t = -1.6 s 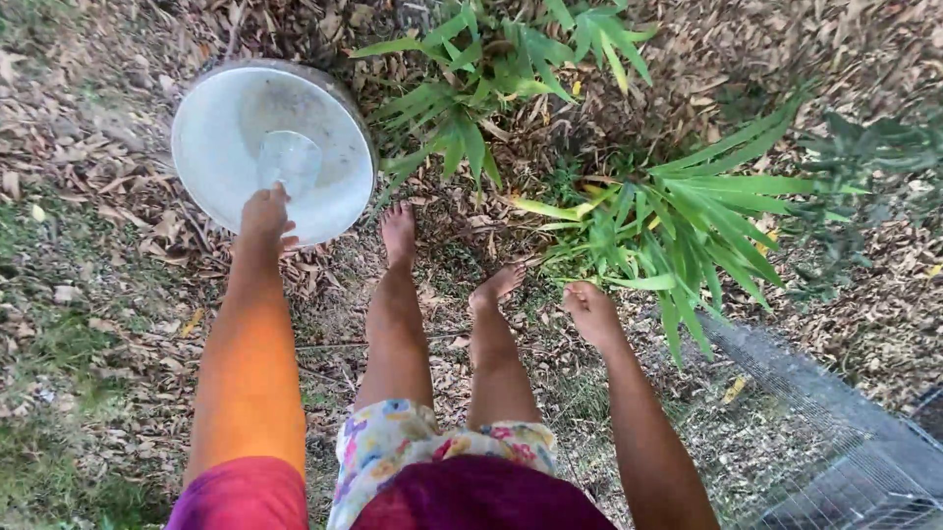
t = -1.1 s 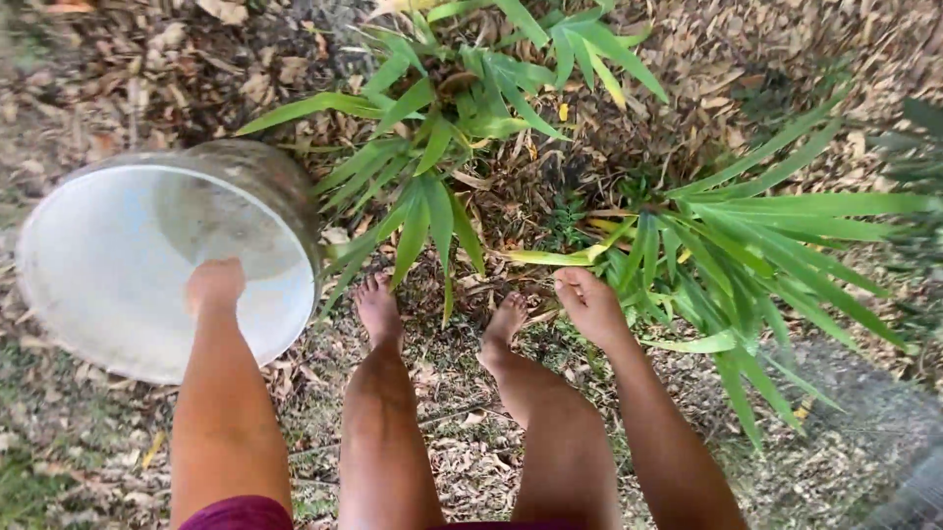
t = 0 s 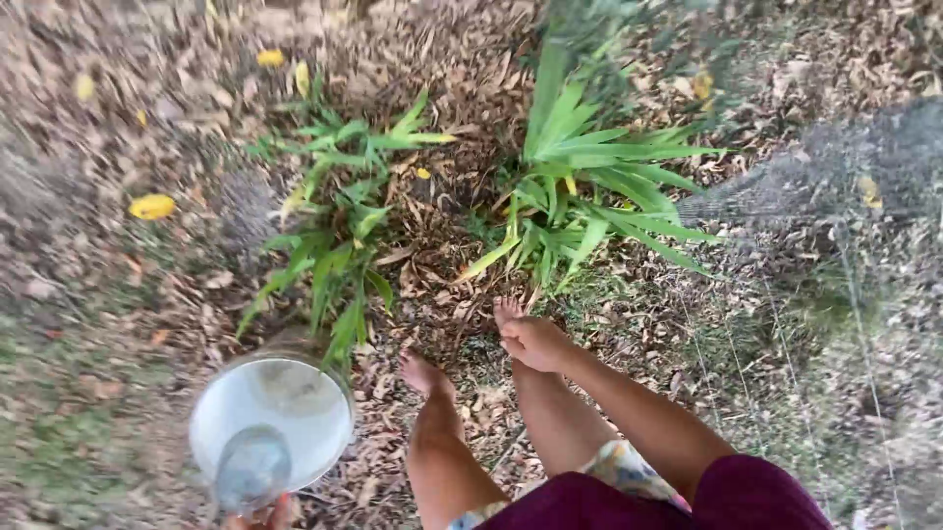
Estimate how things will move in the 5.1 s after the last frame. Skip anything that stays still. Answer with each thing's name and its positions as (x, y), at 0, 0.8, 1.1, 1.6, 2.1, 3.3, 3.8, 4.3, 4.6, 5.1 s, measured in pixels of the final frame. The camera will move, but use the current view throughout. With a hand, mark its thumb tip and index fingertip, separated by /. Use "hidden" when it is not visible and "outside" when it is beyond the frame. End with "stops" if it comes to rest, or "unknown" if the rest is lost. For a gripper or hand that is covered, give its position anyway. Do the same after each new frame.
clear plastic mug with handle: (253, 468) (820, 314) outside outside outside outside outside outside outside outside
left hand: (318, 444)/(331, 431) (798, 374)/(772, 377) outside/(901, 382) outside outside outside outside outside outside outside
right hand: (506, 344)/(510, 341) (769, 206)/(764, 224) (892, 200)/(873, 218) outside (936, 223)/(923, 258) outside outside outside (889, 242)/(864, 272) outside

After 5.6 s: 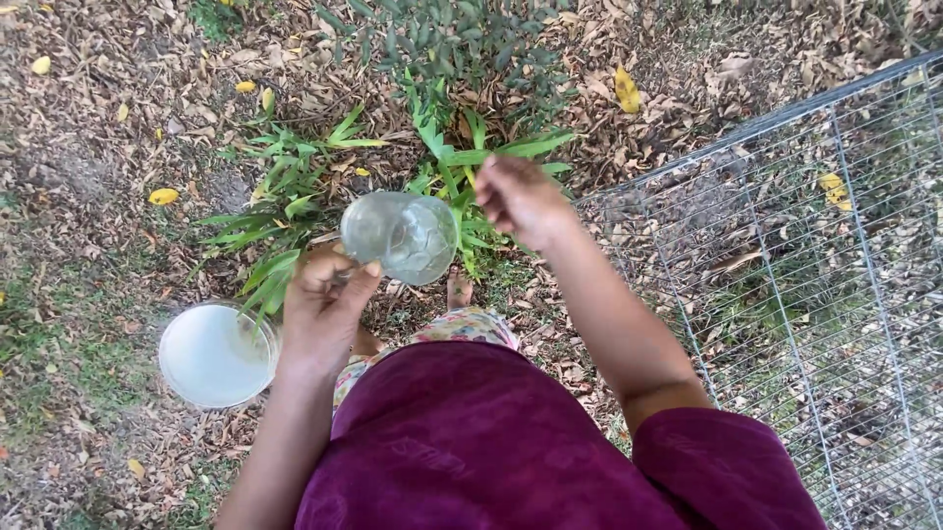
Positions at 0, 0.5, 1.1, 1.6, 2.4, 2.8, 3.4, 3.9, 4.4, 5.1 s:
clear plastic mug with handle: (399, 236) (325, 231) (327, 233) (381, 248) (387, 243) (362, 225) (318, 219) (379, 233) (373, 229) (402, 224)
left hand: (371, 272)/(360, 285) (294, 278)/(286, 287) (282, 282)/(275, 293) (376, 280)/(354, 284) (350, 278)/(341, 289) (363, 265)/(341, 268) (279, 268)/(279, 279) (383, 274)/(359, 271) (337, 266)/(327, 272) (400, 266)/(379, 264)
right hand: (489, 158)/(484, 186) (382, 183)/(384, 205) (391, 80)/(386, 113) (423, 217)/(405, 232) (524, 154)/(516, 174) (409, 181)/(382, 195) (436, 64)/(412, 83) (428, 194)/(409, 207) (464, 189)/(458, 208) (470, 186)/(461, 206)

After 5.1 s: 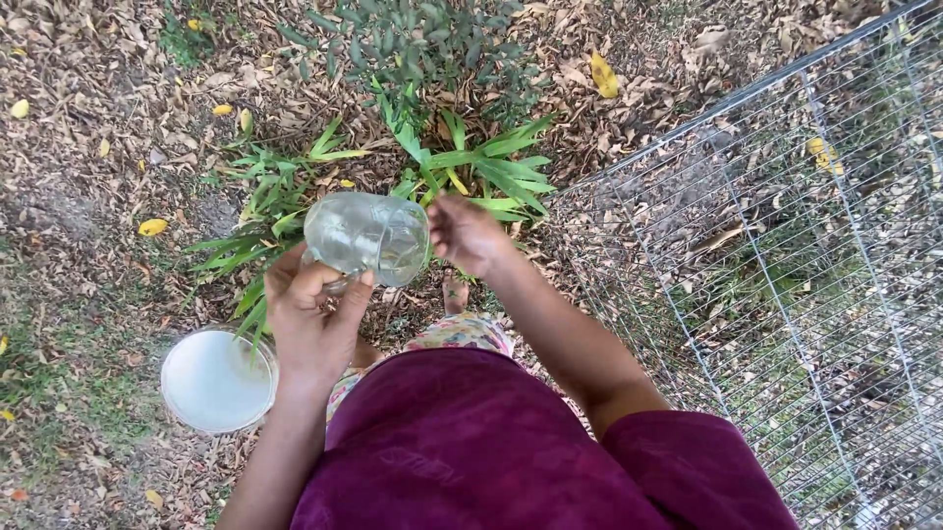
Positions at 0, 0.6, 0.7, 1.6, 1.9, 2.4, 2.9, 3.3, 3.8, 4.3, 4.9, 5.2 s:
clear plastic mug with handle: (367, 237) (272, 248) (274, 249) (353, 264) (329, 264) (362, 263) (342, 251) (285, 258) (339, 256) (329, 243) (337, 253) (363, 242)
left hand: (369, 280)/(348, 279) (231, 301)/(226, 308) (231, 306)/(227, 315) (352, 303)/(331, 302) (305, 306)/(290, 309) (336, 300)/(328, 313) (357, 297)/(332, 292) (255, 306)/(255, 318) (343, 296)/(321, 295) (318, 285)/(306, 295) (325, 285)/(317, 300) (380, 289)/(360, 275)
right hand: (440, 191)/(433, 212) (351, 166)/(327, 182) (364, 149)/(323, 151) (400, 240)/(397, 258) (439, 201)/(430, 221) (476, 177)/(468, 193) (392, 204)/(382, 220) (364, 148)/(343, 172) (416, 202)/(409, 221) (403, 212)/(414, 238) (492, 137)/(484, 161) (424, 198)/(418, 217)

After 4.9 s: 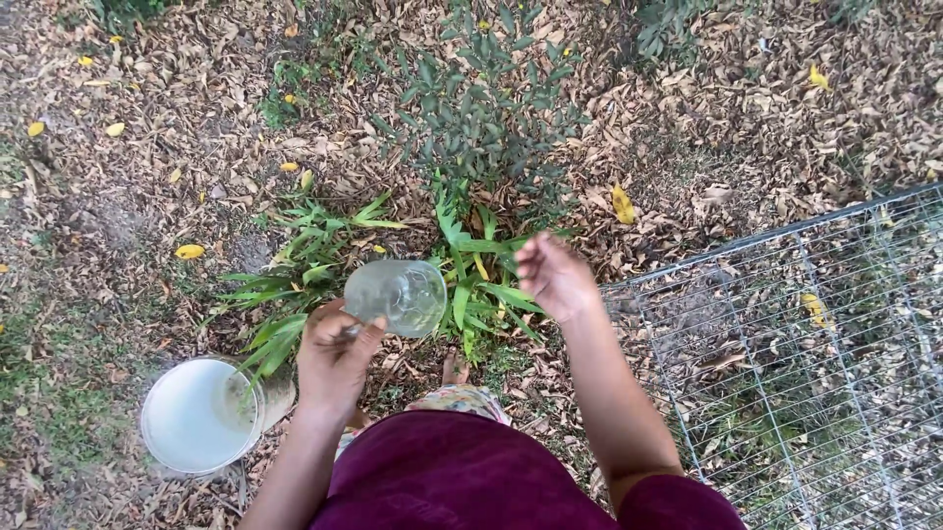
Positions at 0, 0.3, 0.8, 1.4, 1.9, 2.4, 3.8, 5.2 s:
clear plastic mug with handle: (395, 297) (422, 292) (352, 262) (330, 289) (270, 331) (153, 466) (105, 374) (218, 431)
left hand: (379, 322)/(367, 335) (426, 335)/(413, 320) (358, 308)/(335, 313) (288, 321)/(286, 336) (222, 363)/(241, 368) (130, 510)/(150, 501) (74, 456)/(62, 453) outside
right hand: (541, 231)/(532, 248) (469, 270)/(460, 284) (428, 248)/(426, 275) (533, 203)/(508, 206) (529, 250)/(522, 249) (449, 268)/(448, 261) (126, 375)/(134, 378) (223, 441)/(225, 445)

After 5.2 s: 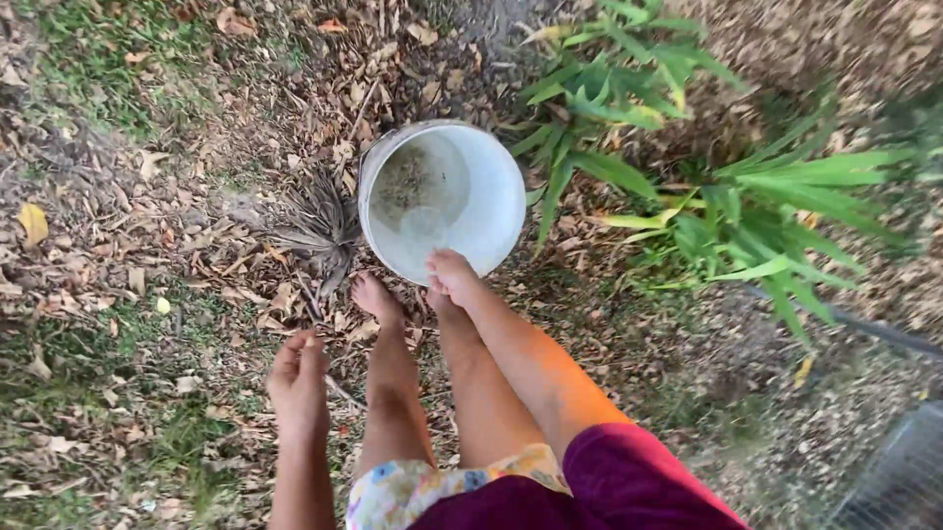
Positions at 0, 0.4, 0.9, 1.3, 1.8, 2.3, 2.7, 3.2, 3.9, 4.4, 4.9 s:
clear plastic mug with handle: (424, 236) (428, 195) (425, 174) (508, 194) (774, 301) outside outside outside outside outside outside
left hand: (314, 340)/(316, 335) (305, 332)/(311, 328) (305, 326)/(308, 321) (372, 267)/(379, 258) (667, 190)/(663, 197) outside outside outside outside outside (923, 94)/(878, 113)
right hand: (428, 253)/(428, 259) (421, 208)/(418, 215) (431, 194)/(427, 192) (532, 236)/(518, 233) (798, 354)/(775, 351) outside outside outside outside outside outside

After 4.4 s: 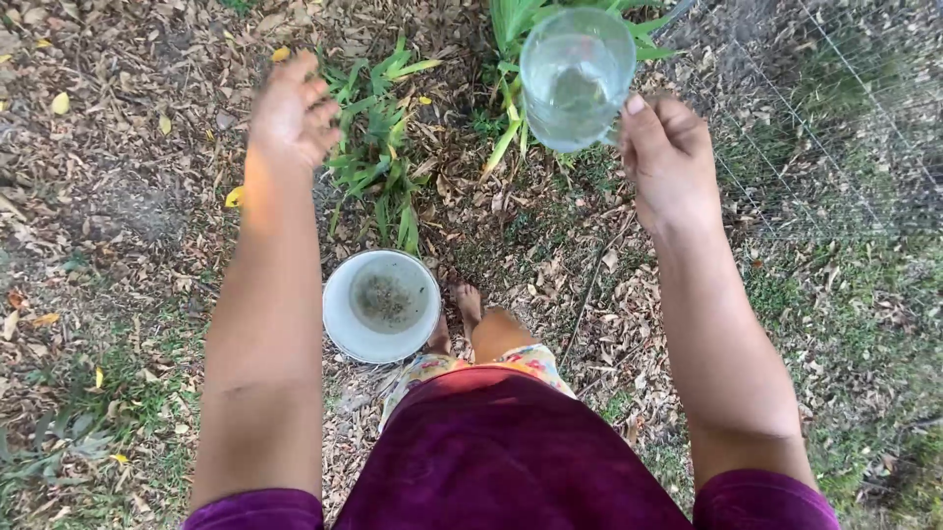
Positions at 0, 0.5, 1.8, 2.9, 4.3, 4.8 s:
clear plastic mug with handle: (575, 79) (624, 66) (412, 65) outside outside outside
left hand: (304, 56)/(314, 68) (326, 116)/(342, 123) (349, 136)/(370, 136) (347, 83)/(371, 68) (369, 77)/(388, 73) outside
right hand: (634, 103)/(634, 138) (689, 78)/(688, 109) (456, 48)/(470, 43) outside outside outside

